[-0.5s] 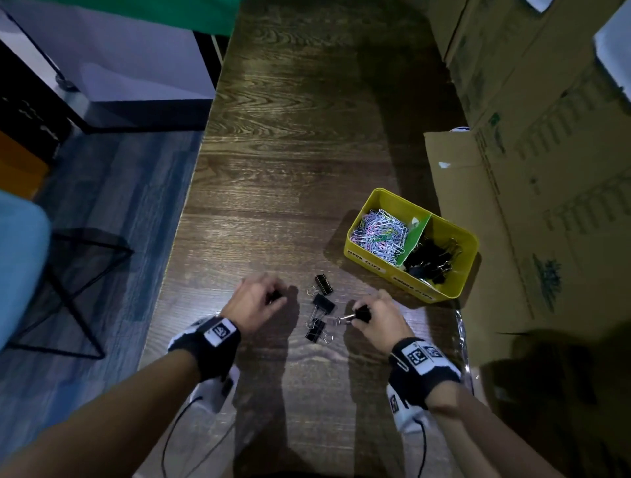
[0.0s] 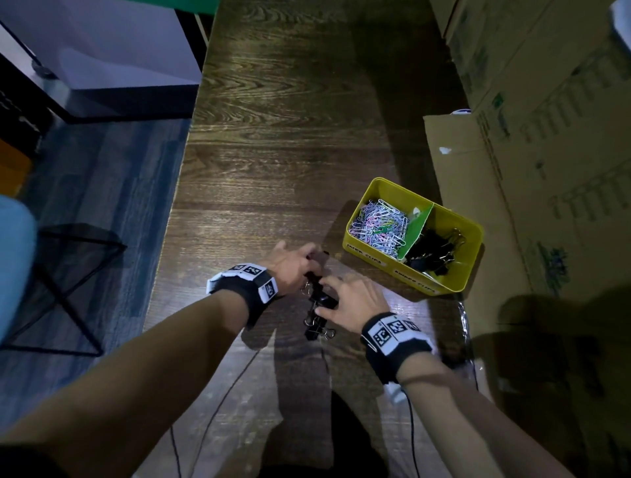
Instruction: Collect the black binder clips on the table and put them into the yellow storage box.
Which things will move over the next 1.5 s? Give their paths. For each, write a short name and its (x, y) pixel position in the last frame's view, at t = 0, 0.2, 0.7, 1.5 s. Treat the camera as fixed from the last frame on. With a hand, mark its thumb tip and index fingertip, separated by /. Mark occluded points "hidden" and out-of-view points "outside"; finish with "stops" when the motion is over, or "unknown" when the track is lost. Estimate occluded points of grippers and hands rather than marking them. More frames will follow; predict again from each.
black binder clip: (313, 279) (289, 272) hidden hidden
black binder clip: (324, 300) (323, 296) (371, 289) (506, 258)
black binder clip: (314, 327) (314, 327) (315, 326) (390, 252)
left hand: (305, 277)/(322, 272) (284, 279)/(288, 270) (334, 353)/(334, 316) (427, 238)/(431, 228)
right hand: (315, 308)/(322, 281) (318, 304)/(321, 281) (366, 276)/(356, 275) (501, 239)/(502, 242)

